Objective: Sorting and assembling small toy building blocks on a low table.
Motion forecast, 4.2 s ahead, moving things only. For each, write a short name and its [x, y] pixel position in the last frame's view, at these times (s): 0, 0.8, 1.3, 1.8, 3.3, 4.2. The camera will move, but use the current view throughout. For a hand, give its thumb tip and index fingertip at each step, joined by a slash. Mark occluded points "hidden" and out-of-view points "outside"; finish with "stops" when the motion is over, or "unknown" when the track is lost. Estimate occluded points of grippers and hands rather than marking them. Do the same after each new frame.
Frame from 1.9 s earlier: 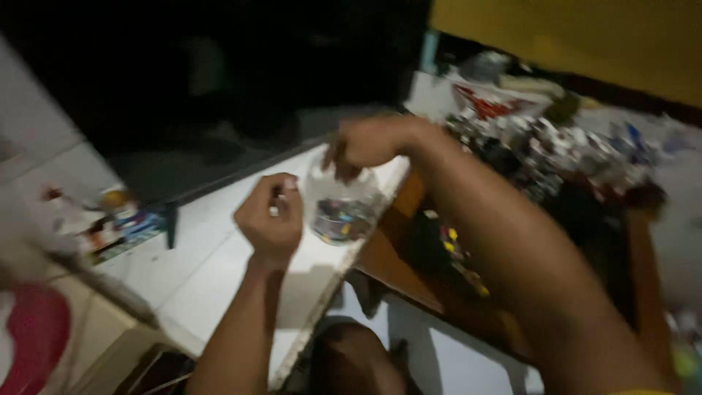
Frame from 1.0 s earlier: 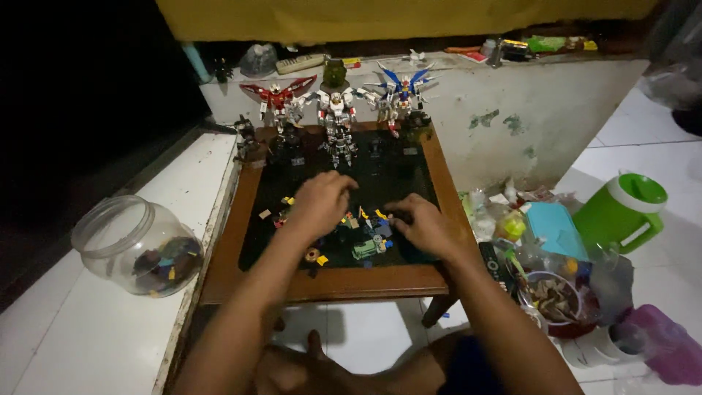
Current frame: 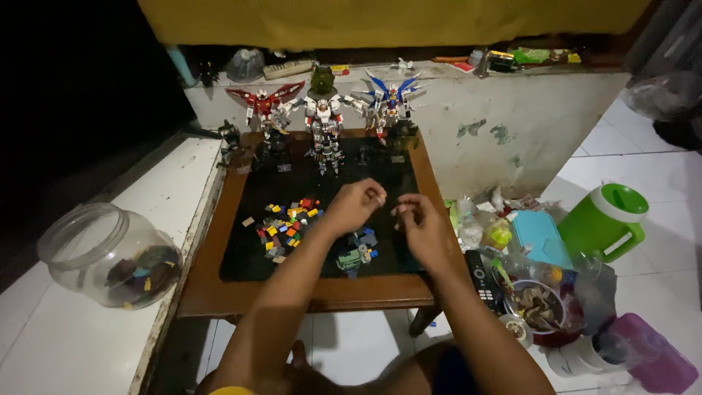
left hand: [380, 201]/[381, 198] [130, 186]/[131, 181] [68, 257]/[66, 258] [1, 231]/[1, 227] outside [349, 232]/[347, 225]
right hand: [403, 206]/[401, 199] [380, 216]/[389, 213] [385, 209]/[393, 211] [377, 206]/[384, 207] [96, 202]/[79, 202] [376, 260]/[382, 241]

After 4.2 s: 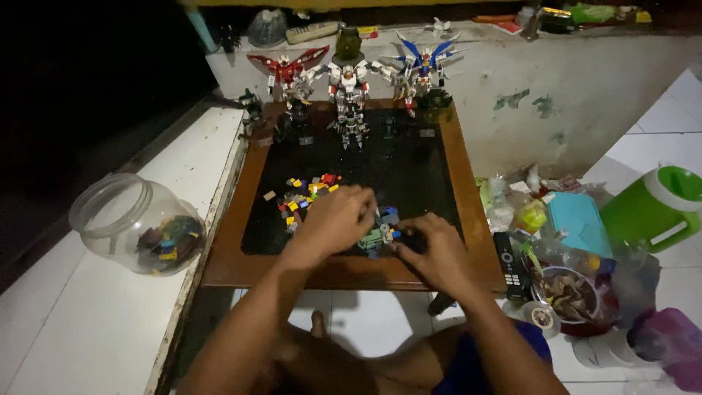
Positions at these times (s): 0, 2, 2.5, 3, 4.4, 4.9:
pale green block piece: [371, 238] [97, 202] hidden hidden hidden hidden
left hand: [368, 215]/[367, 207] [65, 214]/[53, 192] [125, 213]/[145, 202] [4, 212]/[1, 203] outside [267, 227]/[262, 219]

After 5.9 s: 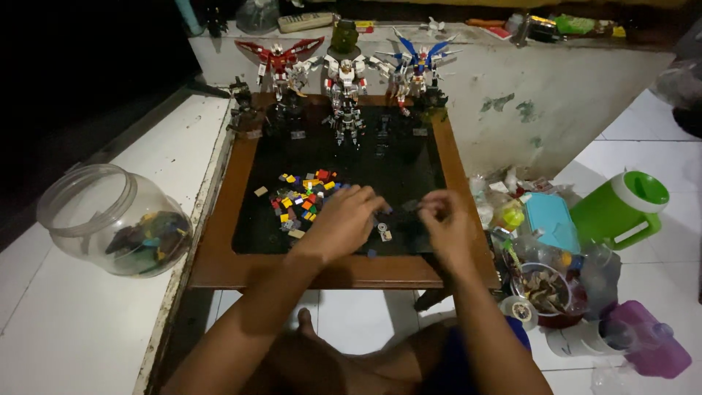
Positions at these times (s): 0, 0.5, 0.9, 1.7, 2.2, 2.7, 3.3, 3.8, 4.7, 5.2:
dark grey block plate: [410, 205] [432, 201] [417, 205] hidden hidden hidden hidden hidden hidden hidden
left hand: [368, 220]/[384, 210] [381, 228]/[392, 218] [372, 204]/[378, 194] [22, 194]/[30, 182] [88, 206]/[94, 204] outside outside outside [356, 171]/[362, 170] [362, 178]/[369, 176]
right hand: [422, 209]/[425, 200] [437, 205]/[438, 193] [422, 202]/[425, 194] [413, 192]/[413, 190] [412, 192]/[412, 187] [306, 194]/[311, 184] [67, 203]/[64, 201] [96, 190]/[87, 182] [397, 188]/[391, 183] [388, 187]/[383, 179]

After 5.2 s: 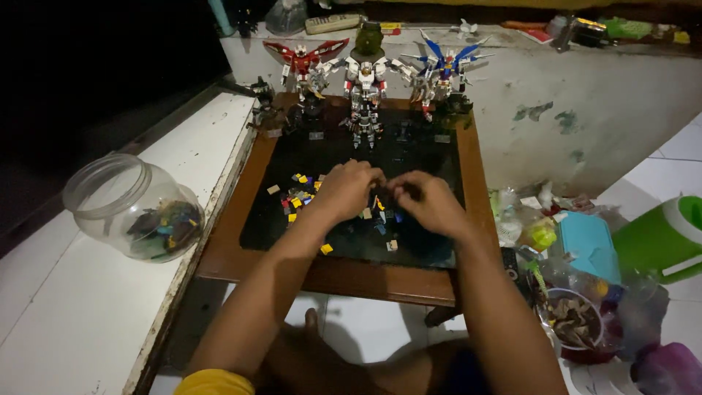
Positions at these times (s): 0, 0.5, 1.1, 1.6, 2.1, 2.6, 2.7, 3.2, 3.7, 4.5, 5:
small bright blue brick: [398, 217] [398, 217] [398, 217] [398, 217] [398, 217] [398, 217] [398, 217] [398, 217] [398, 217] [398, 217] [431, 204]
left hand: [372, 186]/[379, 185] [372, 187]/[379, 182] [380, 166]/[385, 157] [109, 161]/[99, 148] [106, 199]/[109, 191] outside outside outside [23, 207]/[19, 209] [392, 192]/[397, 187] [404, 203]/[395, 188]
right hand: [396, 198]/[392, 190] [422, 159]/[411, 157] [415, 169]/[406, 157] [407, 180]/[403, 170] [422, 171]/[422, 164] [241, 197]/[240, 179] [136, 197]/[133, 181] [101, 176]/[110, 175] [326, 137]/[321, 127] [415, 221]/[423, 213] [433, 211]/[441, 207]

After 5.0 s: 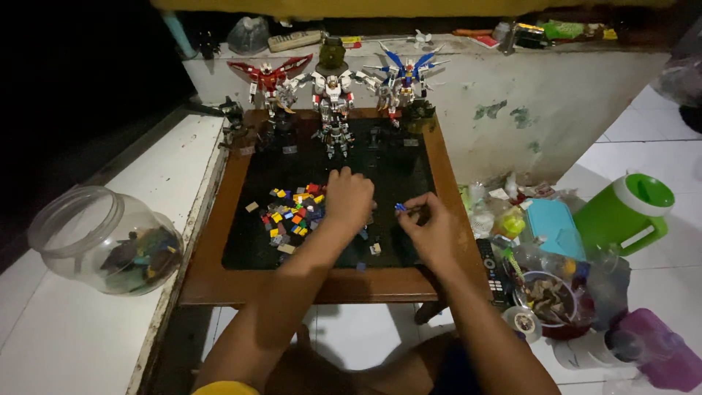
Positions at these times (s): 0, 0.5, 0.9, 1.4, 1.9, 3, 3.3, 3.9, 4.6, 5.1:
small bright blue brick: [399, 206] [399, 207] [399, 207] [400, 206] [406, 197] [363, 219] [364, 215] hidden hidden hidden
left hand: [372, 208]/[361, 194] [374, 204]/[366, 188] [377, 211]/[367, 195] [378, 211]/[368, 198] [382, 193]/[392, 186] [51, 216]/[54, 225] [52, 233]/[57, 227] outside outside [204, 214]/[200, 209]
right hand: [399, 213]/[407, 208] [399, 214]/[407, 208] [400, 215]/[408, 209] [400, 213]/[409, 208] [412, 205]/[404, 192] [368, 219]/[361, 218] [369, 220]/[363, 213] outside [14, 222]/[6, 227] [347, 161]/[339, 159]

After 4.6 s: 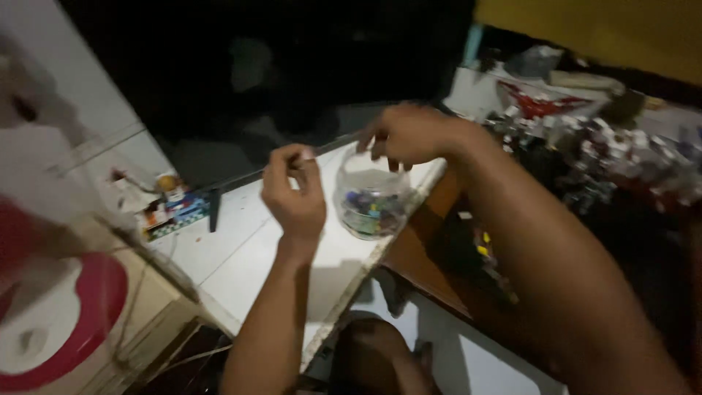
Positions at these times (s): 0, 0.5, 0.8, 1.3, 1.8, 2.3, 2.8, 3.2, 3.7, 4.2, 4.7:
left hand: [308, 151]/[304, 152] [528, 220]/[527, 215] [579, 247]/[584, 240] [608, 258]/[616, 259] [619, 270]/[614, 267] [692, 253]/[699, 248] [426, 153]/[420, 145] [382, 171]/[380, 164] [319, 151]/[313, 155] [305, 155]/[303, 159] [303, 157]/[300, 158]
right hand: [377, 152]/[361, 151] [643, 234]/[630, 226] [628, 289]/[617, 279] [644, 303]/[638, 300] outside outside [691, 247]/[668, 238] [677, 244]/[661, 237] [568, 214]/[566, 203] [379, 162]/[369, 159] [412, 147]/[403, 139]

